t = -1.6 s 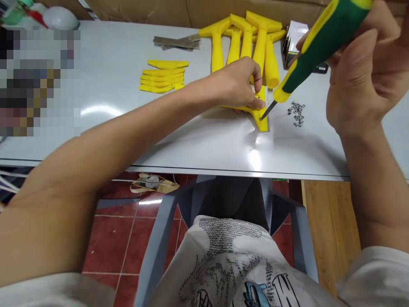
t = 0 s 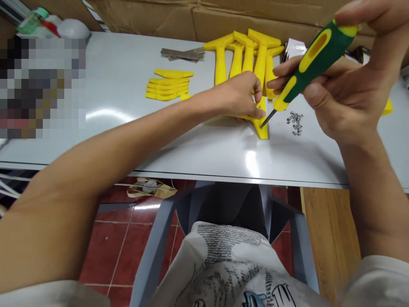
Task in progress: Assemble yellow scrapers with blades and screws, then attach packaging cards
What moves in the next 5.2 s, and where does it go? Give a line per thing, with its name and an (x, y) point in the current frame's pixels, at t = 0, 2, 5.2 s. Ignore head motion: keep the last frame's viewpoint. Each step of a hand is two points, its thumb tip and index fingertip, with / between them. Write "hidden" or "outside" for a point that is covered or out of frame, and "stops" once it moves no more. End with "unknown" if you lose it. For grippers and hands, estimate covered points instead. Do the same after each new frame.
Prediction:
right hand: (303, 93)/(360, 13) (296, 136)/outside (295, 109)/outside

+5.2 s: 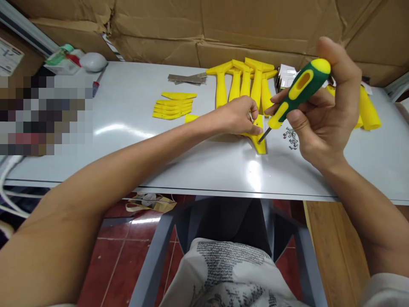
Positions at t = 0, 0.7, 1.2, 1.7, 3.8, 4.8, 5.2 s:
green and yellow screwdriver: (294, 100) (289, 100) (291, 105) (290, 110) (321, 88) (304, 123) (304, 123)
yellow scraper with blade: (247, 135) (247, 135) (247, 134) (247, 134) (248, 133) (254, 129) (251, 131)
left hand: (258, 138)/(255, 121) (257, 136)/(256, 120) (256, 135)/(255, 121) (258, 137)/(255, 119) (262, 136)/(254, 117) (267, 135)/(257, 118) (263, 136)/(254, 125)
right hand: (288, 130)/(328, 45) (298, 133)/(323, 42) (287, 133)/(302, 66) (281, 145)/(315, 71) (303, 112)/(363, 30) (269, 131)/(275, 130) (273, 114)/(281, 121)

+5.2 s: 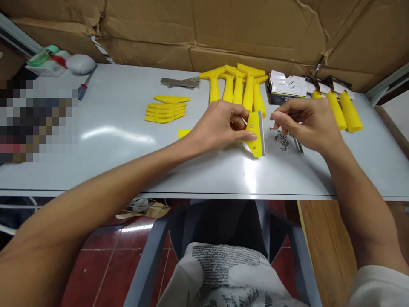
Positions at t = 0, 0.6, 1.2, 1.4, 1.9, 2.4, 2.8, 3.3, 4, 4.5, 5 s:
yellow scraper with blade: (244, 135) (244, 136) (243, 135) (243, 134) (246, 134) (242, 136) (244, 138) (245, 140) (238, 136) (232, 130) (233, 129)
small metal screw: hidden hidden hidden hidden hidden hidden hidden (283, 132) (281, 132) (267, 147) (265, 144)
left hand: (256, 140)/(247, 129) (253, 143)/(246, 126) (259, 137)/(249, 121) (269, 134)/(249, 122) (271, 134)/(251, 124) (262, 132)/(256, 128) (261, 141)/(261, 133) (264, 145)/(262, 138) (256, 155)/(263, 161) (263, 157)/(250, 163) (260, 160)/(252, 167)
right hand: (265, 118)/(272, 125) (261, 125)/(262, 125) (248, 129)/(257, 123) (246, 133)/(259, 108) (248, 128)/(257, 108) (289, 129)/(284, 129) (283, 132)/(282, 133) (287, 129)/(284, 130) (283, 139)/(282, 133) (271, 153)/(267, 148) (265, 152)/(267, 144)

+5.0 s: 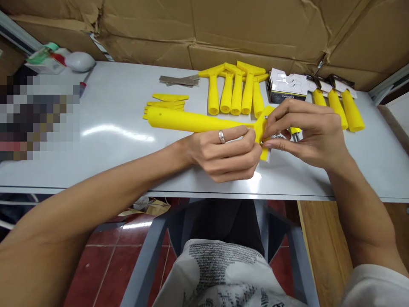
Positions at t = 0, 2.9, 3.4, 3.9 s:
green and yellow screwdriver: (295, 130) (287, 99) (265, 109) (277, 105)
yellow scraper with blade: (230, 128) (233, 143) stops
left hand: (257, 160)/(249, 167) (246, 132)/(243, 123) (246, 130)/(242, 123) (244, 129)/(240, 120)
right hand: (261, 151)/(264, 144) (257, 147)/(317, 68) (250, 141)/(279, 74) (273, 127)/(278, 65)

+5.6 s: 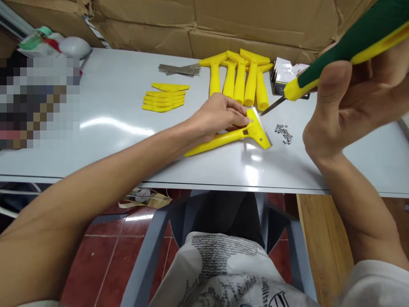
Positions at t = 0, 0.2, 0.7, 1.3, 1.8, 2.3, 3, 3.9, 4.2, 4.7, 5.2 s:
green and yellow screwdriver: (332, 60) (306, 74) (296, 78) (301, 71) (293, 78) (290, 79) (283, 80) (293, 76) (287, 78) (282, 79) (284, 82)
yellow scraper with blade: (236, 135) (235, 137) (237, 131) (231, 123) (237, 127) (237, 126) (234, 124) (236, 128) stops
left hand: (252, 124)/(247, 115) (250, 131)/(248, 119) (232, 135)/(248, 127) (235, 126)/(237, 119) (236, 131)/(241, 124) (238, 131)/(242, 126) stops
right hand: (320, 75)/(305, 36) (316, 60)/(339, 27) (287, 86)/(315, 43) (293, 81)/(339, 19) (274, 89)/(324, 28) (268, 85)/(316, 33) (270, 102)/(315, 20) (289, 85)/(323, 35) (281, 101)/(330, 23) (274, 105)/(315, 34) (266, 106)/(323, 40)

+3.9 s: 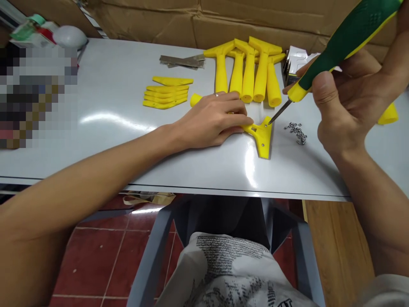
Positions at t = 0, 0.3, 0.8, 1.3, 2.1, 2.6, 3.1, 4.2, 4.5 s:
green and yellow screwdriver: (323, 65) (313, 68) (310, 69) (311, 73) (330, 60) (314, 68) (311, 72) (330, 66) (316, 71)
left hand: (247, 130)/(253, 128) (248, 129)/(253, 127) (245, 129)/(254, 126) (246, 128)/(253, 126) (243, 127)/(251, 125) stops
right hand: (319, 76)/(371, 9) (305, 97)/outside (295, 101)/(373, 3) (283, 102)/(376, 13) (318, 89)/outside (299, 104)/outside (296, 102)/outside (372, 45)/outside (405, 76)/(384, 10)

